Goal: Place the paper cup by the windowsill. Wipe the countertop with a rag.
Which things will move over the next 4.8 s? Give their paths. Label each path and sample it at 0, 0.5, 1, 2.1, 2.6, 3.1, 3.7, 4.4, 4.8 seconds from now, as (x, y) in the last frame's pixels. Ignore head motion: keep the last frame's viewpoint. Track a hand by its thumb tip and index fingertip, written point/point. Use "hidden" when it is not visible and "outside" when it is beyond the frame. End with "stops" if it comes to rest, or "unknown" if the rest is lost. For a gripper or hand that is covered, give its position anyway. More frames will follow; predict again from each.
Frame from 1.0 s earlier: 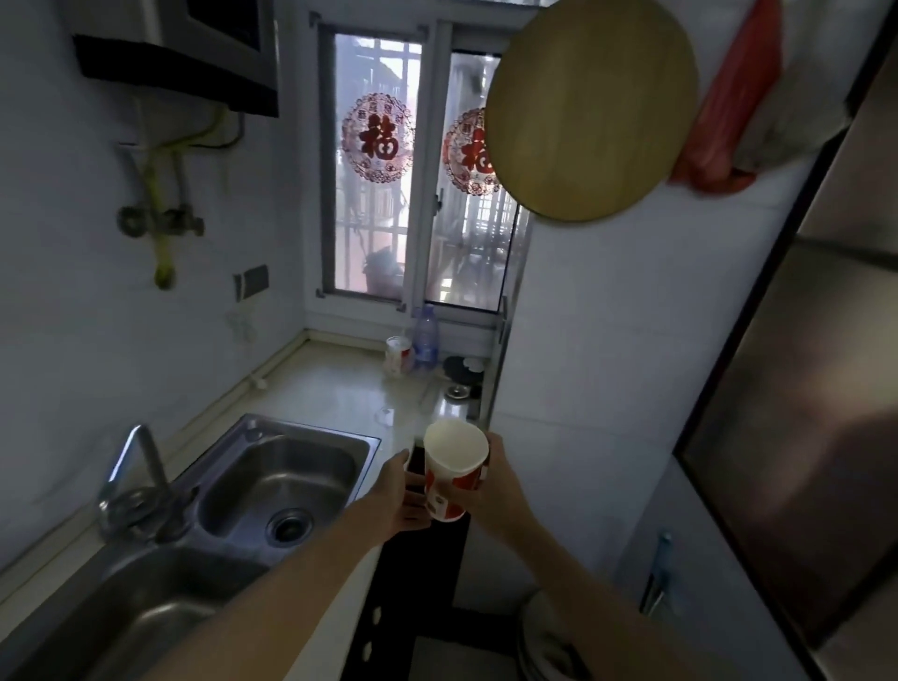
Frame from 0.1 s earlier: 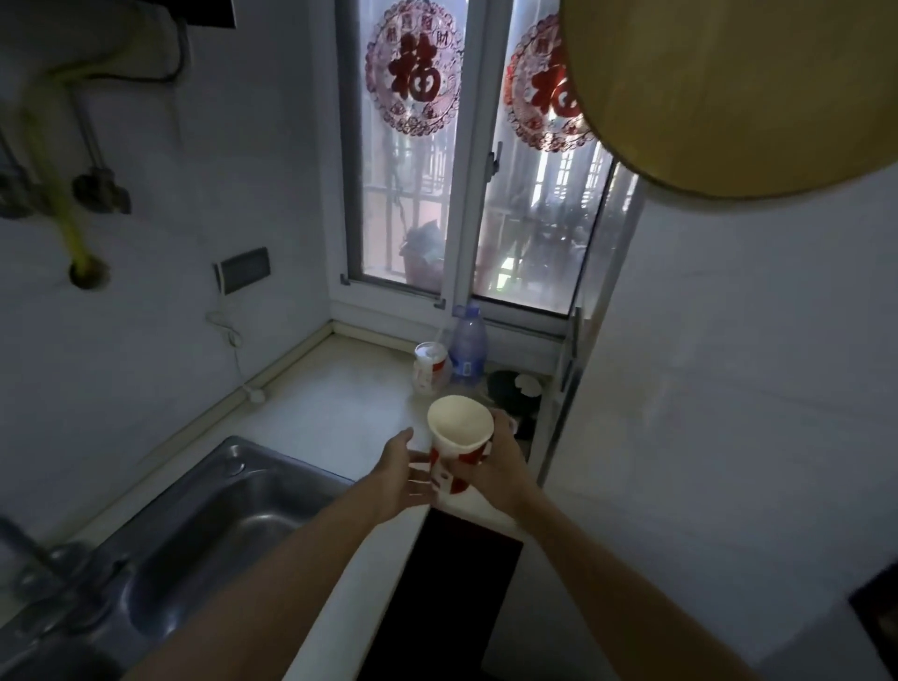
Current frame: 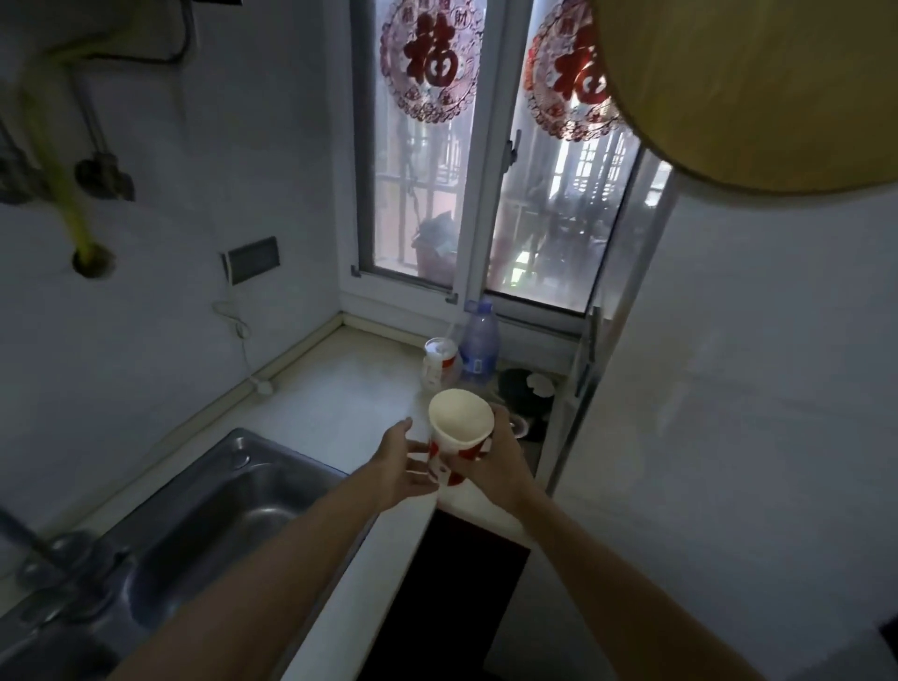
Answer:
red and white paper cup: (459, 434) (424, 400) (412, 417) (415, 427) (415, 427) (415, 427) hidden hidden hidden
left hand: (413, 422)/(436, 454) (392, 395)/(407, 421) (382, 413)/(405, 433) (373, 397)/(356, 395) (205, 455)/(185, 457) outside unknown
right hand: (441, 458)/(474, 407) (413, 424)/(431, 387) (403, 437)/(421, 405) (430, 395)/(440, 373) (318, 433)/(325, 394) (14, 551)/(31, 496) unknown

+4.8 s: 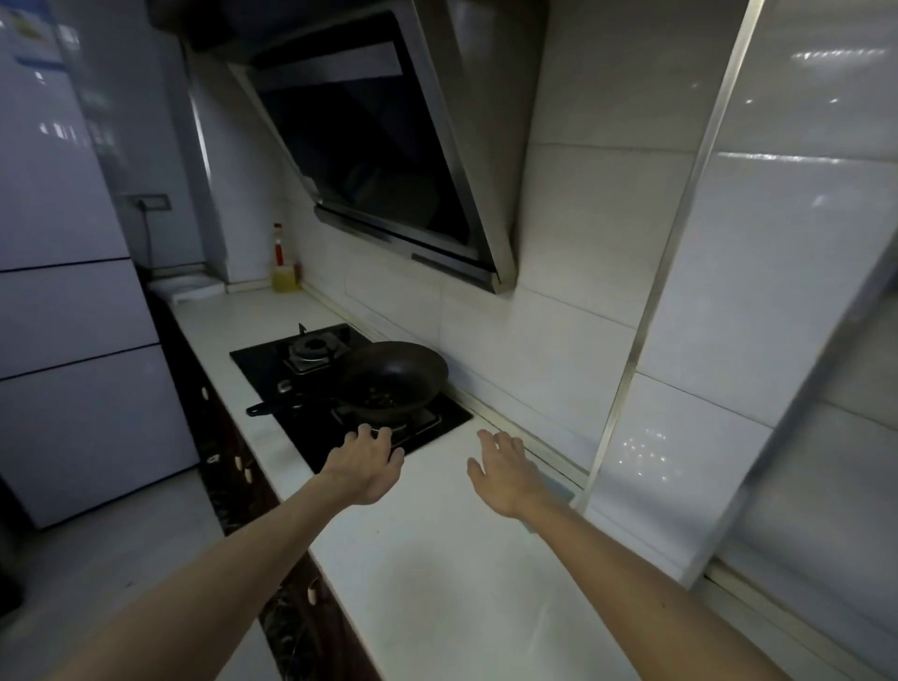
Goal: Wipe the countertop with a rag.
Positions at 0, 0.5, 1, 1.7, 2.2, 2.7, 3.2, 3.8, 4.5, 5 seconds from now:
blue-gray square rag: (556, 493) (556, 493) (556, 493) (528, 494) (502, 494) (493, 583) (495, 527) (552, 652) (449, 541) (514, 557)
left hand: (398, 448)/(383, 440) (438, 468)/(424, 461) (441, 476)/(436, 469) (428, 507)/(441, 479) stops
right hand: (472, 457)/(480, 432) (510, 485)/(521, 474) (501, 515)/(518, 509) (523, 484)/(545, 474) (478, 482)/(501, 467) (466, 568)/(493, 551) (470, 510)/(496, 492) (528, 615)/(568, 609) (424, 526)/(450, 510) (487, 539)/(518, 520)

